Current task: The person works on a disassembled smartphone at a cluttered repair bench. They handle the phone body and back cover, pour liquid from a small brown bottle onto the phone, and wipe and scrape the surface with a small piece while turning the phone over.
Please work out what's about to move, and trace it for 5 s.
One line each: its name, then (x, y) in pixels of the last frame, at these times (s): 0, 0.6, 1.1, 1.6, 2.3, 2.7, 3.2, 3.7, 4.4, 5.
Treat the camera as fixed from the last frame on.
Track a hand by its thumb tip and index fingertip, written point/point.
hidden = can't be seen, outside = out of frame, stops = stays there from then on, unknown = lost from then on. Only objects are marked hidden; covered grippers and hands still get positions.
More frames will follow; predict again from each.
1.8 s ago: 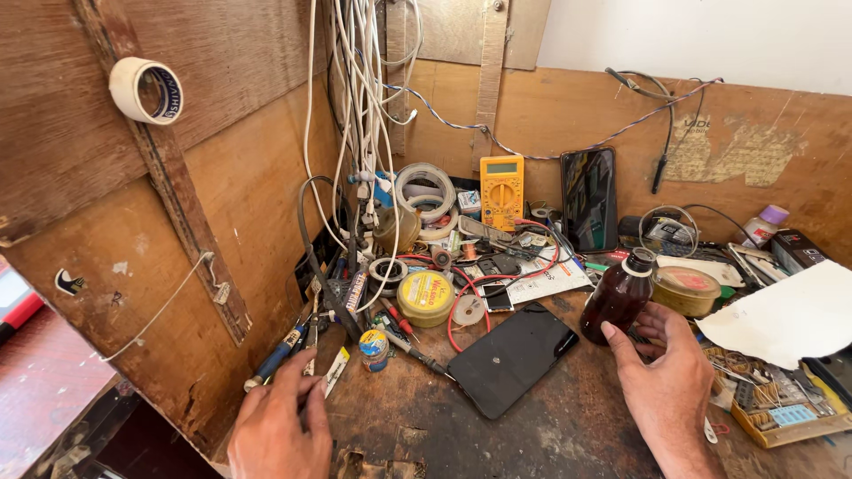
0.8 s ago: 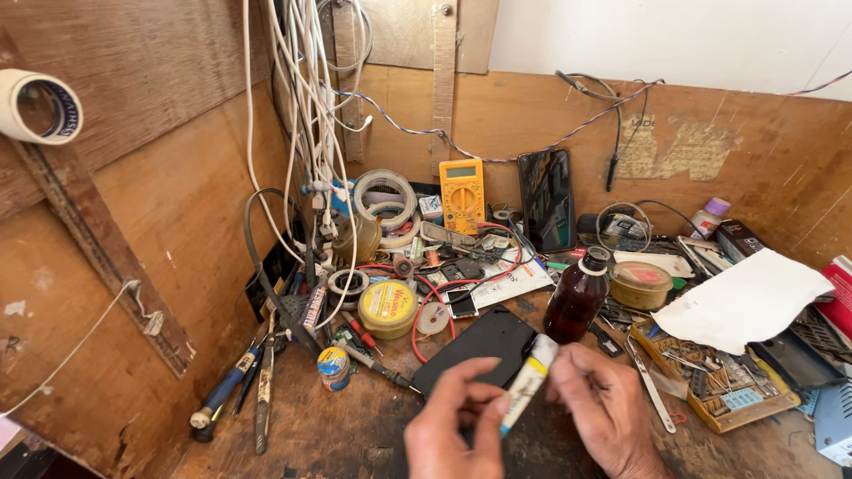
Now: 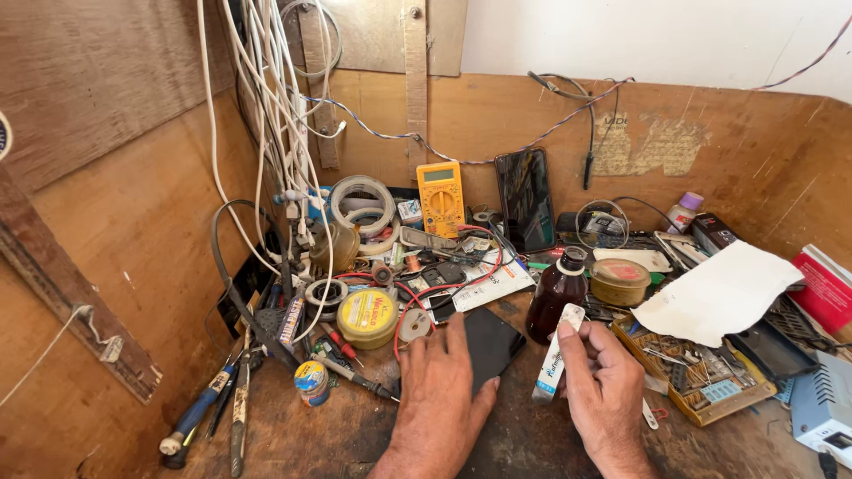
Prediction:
black disassembled smartphone: (477, 351) (469, 285) (469, 293) (470, 289) (473, 285) (487, 300) (510, 328) (494, 341) stops
flat metal pry tool with white, blue and yellow label: (558, 353) (576, 337) (620, 335) (601, 305) (626, 324) (588, 386) (596, 401) (589, 401) (580, 400) (575, 385)
left hand: (489, 385)/(452, 313) (435, 267)/(477, 263) (436, 276)/(479, 267) (439, 271)/(474, 267) (447, 265)/(477, 268) (476, 277)/(493, 277) (476, 285)/(508, 294) (439, 280)/(513, 290) (435, 271)/(514, 283) (437, 274)/(512, 284)
right hand: (564, 328)/(560, 345) (584, 322)/(568, 330) (586, 320)/(611, 316) (545, 314)/(590, 290) (579, 306)/(621, 292) (530, 376)/(539, 354) (556, 368)/(547, 370) (590, 366)/(553, 391) (562, 383)/(565, 382) (553, 370)/(555, 355)

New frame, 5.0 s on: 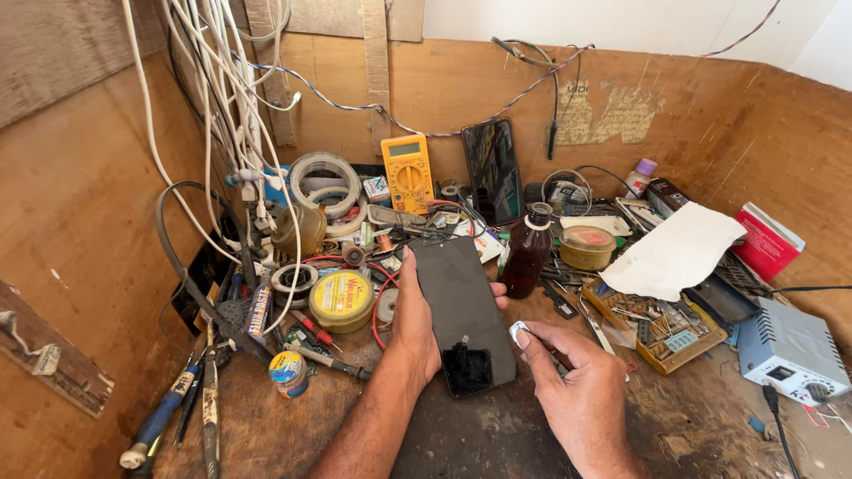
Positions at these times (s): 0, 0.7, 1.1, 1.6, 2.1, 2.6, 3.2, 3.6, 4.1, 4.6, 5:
flat metal pry tool with white, blue and yellow label: (543, 350) (571, 360) (574, 365) (570, 360) (567, 361) (533, 334) (533, 336) (534, 344) (531, 341) (524, 337) (537, 353)
right hand: (522, 337)/(523, 323) (555, 330)/(534, 314) (556, 330)/(542, 319) (556, 322)/(541, 306) (551, 322)/(534, 320) (514, 325)/(511, 314) (512, 329)/(511, 317) (510, 329)/(512, 312) (509, 326)/(507, 312) (507, 321)/(508, 323) (509, 322)/(505, 322)

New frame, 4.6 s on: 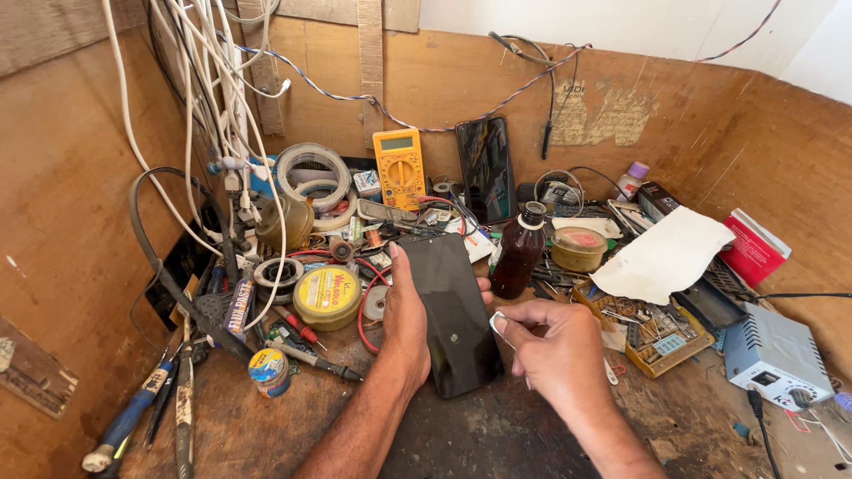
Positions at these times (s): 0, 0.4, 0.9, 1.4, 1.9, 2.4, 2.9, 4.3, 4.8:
black disassembled smartphone: (450, 315) (449, 314) (444, 312) (445, 313) (443, 313) (444, 314) (447, 315) (438, 305) (428, 298)
flat metal pry tool with white, blue and yellow label: (513, 337) (525, 354) (514, 323) (517, 331) (521, 353) (518, 335) (519, 341) (529, 330) (505, 324)
left hand: (388, 246)/(463, 259) (386, 247)/(460, 255) (379, 249)/(449, 253) (383, 247)/(450, 253) (381, 247)/(448, 250) (383, 247)/(450, 251) (386, 247)/(454, 255) (370, 243)/(443, 242) (357, 245)/(436, 238)
right hand: (496, 321)/(496, 323) (497, 322)/(494, 321) (491, 318)/(490, 302) (494, 325)/(494, 312) (495, 322)/(490, 320) (492, 326)/(493, 313) (495, 330)/(498, 318) (506, 313)/(507, 299) (482, 316)/(474, 308)

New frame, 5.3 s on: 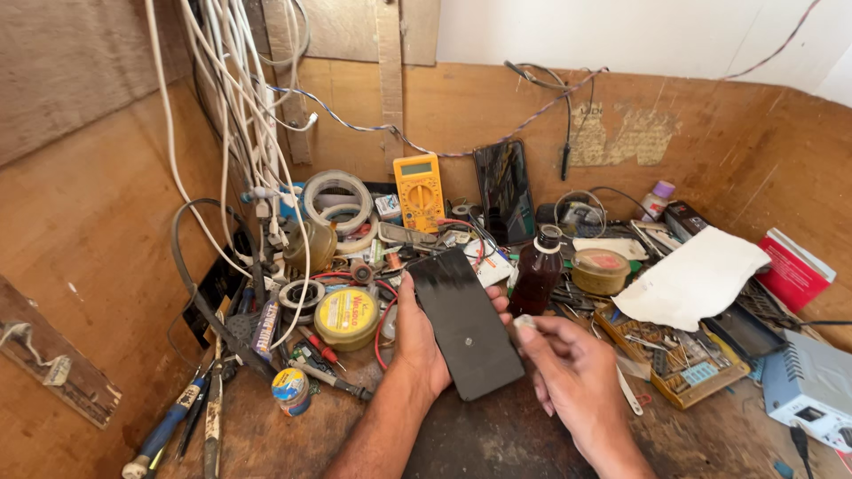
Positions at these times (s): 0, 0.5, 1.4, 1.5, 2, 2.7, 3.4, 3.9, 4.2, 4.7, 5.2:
flat metal pry tool with white, blue and yellow label: (541, 339) (551, 361) (547, 367) (547, 367) (543, 368) (559, 351) (616, 380) (594, 419) (556, 338) (546, 355) (540, 358)
right hand: (528, 336)/(523, 329) (531, 353)/(531, 342) (518, 356)/(519, 342) (518, 356)/(519, 342) (518, 359)/(518, 340) (542, 337)/(541, 313) (612, 367)/(622, 355) (595, 439)/(597, 423) (553, 336)/(539, 315) (526, 342)/(524, 338) (513, 342)/(515, 330)

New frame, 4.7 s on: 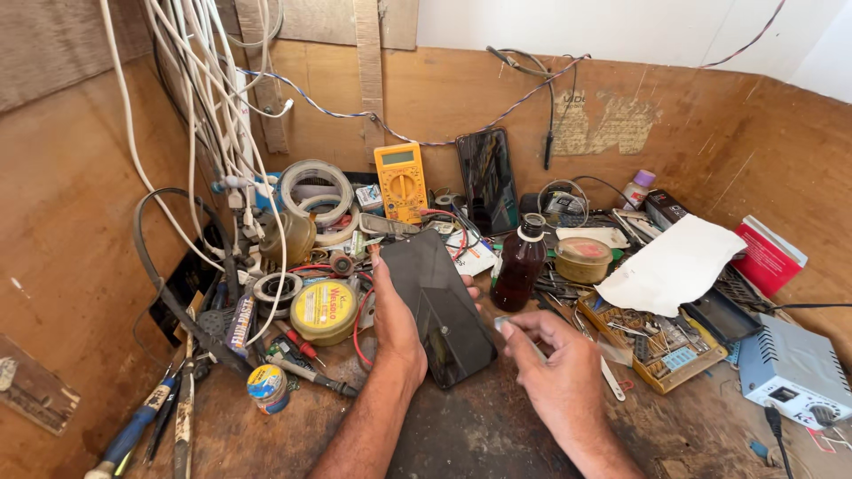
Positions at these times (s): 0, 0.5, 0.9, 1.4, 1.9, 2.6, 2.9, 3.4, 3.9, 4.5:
flat metal pry tool with white, blue and yellow label: (528, 345) (523, 348) (521, 346) (518, 350) (518, 345) (522, 351) (514, 346) (514, 344) (510, 350) (521, 351)
right hand: (508, 332)/(507, 328) (496, 332)/(498, 321) (495, 330)/(498, 319) (493, 336)/(495, 328) (493, 333)/(493, 328) (496, 335)/(499, 332) (494, 332)/(494, 329) (492, 329)/(492, 331) (498, 326)/(494, 332) (496, 340)/(504, 342)

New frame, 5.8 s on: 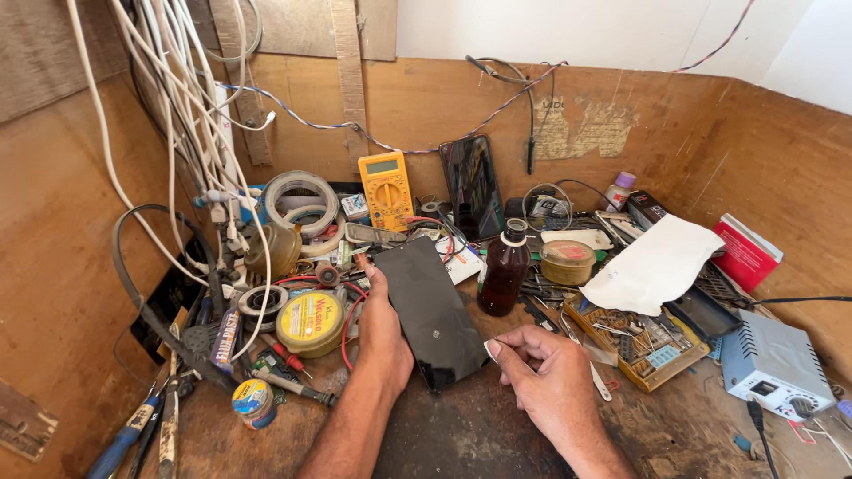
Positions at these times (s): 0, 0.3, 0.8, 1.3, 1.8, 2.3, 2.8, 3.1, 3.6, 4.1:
black disassembled smartphone: (430, 313) (434, 313) (429, 309) (426, 305) (432, 303) (431, 303) (461, 327) (445, 309) (438, 307) (434, 305)
flat metal pry tool with white, blue and yellow label: (509, 359) (521, 357) (506, 355) (509, 353) (518, 350) (505, 345) (496, 337) (531, 354) (530, 353) (535, 339)
left hand: (370, 267)/(416, 262) (381, 273)/(413, 271) (377, 278)/(398, 270) (371, 279)/(395, 270) (379, 277)/(396, 265) (376, 273)/(400, 266) (431, 281)/(421, 278) (401, 273)/(402, 274) (451, 271)/(408, 269) (448, 268)/(396, 276)
right hand: (491, 347)/(495, 353) (492, 347)/(499, 351) (488, 341)/(494, 351) (489, 347)/(493, 344) (493, 342)/(498, 335) (492, 338)/(491, 339) (492, 329)/(491, 328) (500, 353)/(509, 358) (489, 355)/(501, 336) (512, 333)/(510, 313)

